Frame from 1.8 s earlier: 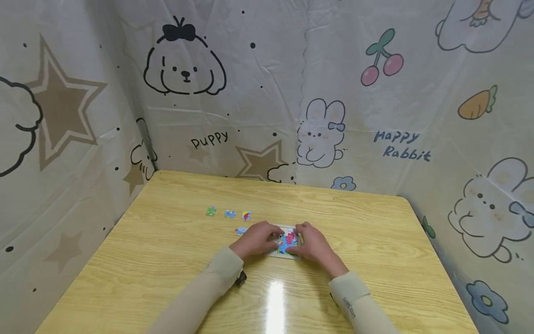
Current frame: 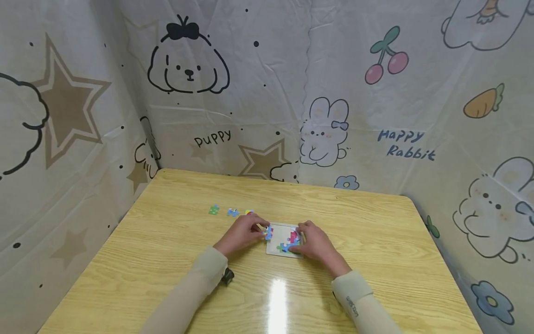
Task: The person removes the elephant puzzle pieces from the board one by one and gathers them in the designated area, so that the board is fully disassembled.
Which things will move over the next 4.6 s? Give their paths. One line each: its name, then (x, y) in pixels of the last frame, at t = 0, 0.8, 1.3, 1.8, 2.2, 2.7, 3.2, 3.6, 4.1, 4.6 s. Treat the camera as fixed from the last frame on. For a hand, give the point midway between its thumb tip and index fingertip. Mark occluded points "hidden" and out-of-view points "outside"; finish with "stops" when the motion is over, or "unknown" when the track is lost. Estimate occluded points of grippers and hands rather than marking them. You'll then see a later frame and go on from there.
blue puzzle piece with elephant eye: (269, 233) (241, 223) (232, 226) stops
left hand: (267, 229) (240, 223) (231, 222) (229, 222) (229, 224) (229, 225) (229, 226) (229, 226) (229, 226) (237, 223)

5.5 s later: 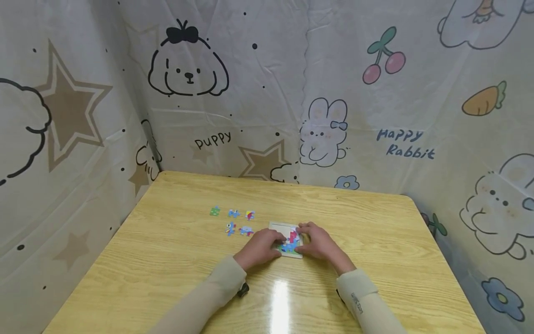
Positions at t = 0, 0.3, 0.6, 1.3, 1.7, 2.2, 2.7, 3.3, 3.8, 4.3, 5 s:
blue and green puzzle piece: (284, 248) (284, 248) (284, 247) (282, 244) (271, 242) (248, 235) (222, 228) (213, 224) stops
left hand: (283, 246) (285, 246) (284, 244) (280, 241) (270, 239) (247, 232) (222, 226) (213, 222) stops

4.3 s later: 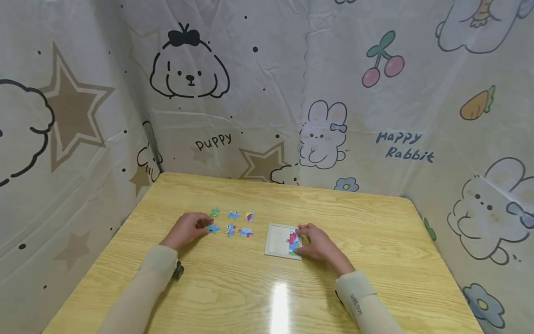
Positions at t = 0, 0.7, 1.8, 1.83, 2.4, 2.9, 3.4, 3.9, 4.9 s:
left hand: (213, 225) (213, 224) (262, 234) (264, 235) (271, 242) (271, 243) (271, 242) (272, 242) (292, 229)

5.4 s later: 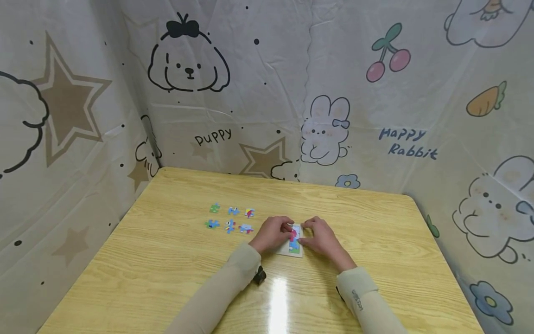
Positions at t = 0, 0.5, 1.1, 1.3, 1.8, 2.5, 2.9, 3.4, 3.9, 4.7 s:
pale blue and pink corner puzzle piece: (295, 230) (295, 230) (295, 230) (295, 230) (295, 229) (295, 229) (294, 229) (293, 230) (282, 234) (249, 245)
left hand: (292, 227) (292, 227) (292, 227) (292, 227) (293, 227) (293, 226) (292, 225) (290, 226) (279, 231) (249, 240)

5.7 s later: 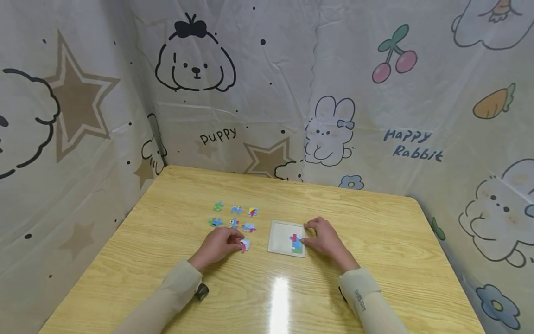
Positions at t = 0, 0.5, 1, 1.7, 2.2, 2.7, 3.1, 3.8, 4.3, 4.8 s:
left hand: (244, 241) (243, 243) (243, 243) (248, 239) (279, 238) (292, 236) stops

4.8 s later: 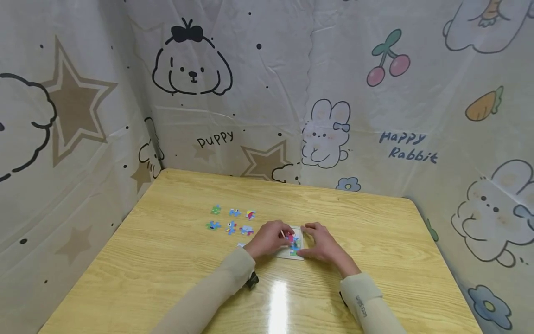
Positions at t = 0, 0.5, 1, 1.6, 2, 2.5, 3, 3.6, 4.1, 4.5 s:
pink and blue edge puzzle piece: (293, 238) (287, 236) (275, 237) (258, 236) (242, 240) (228, 240) (226, 242) stops
left hand: (292, 237) (285, 235) (273, 236) (257, 235) (242, 239) (229, 240) stops

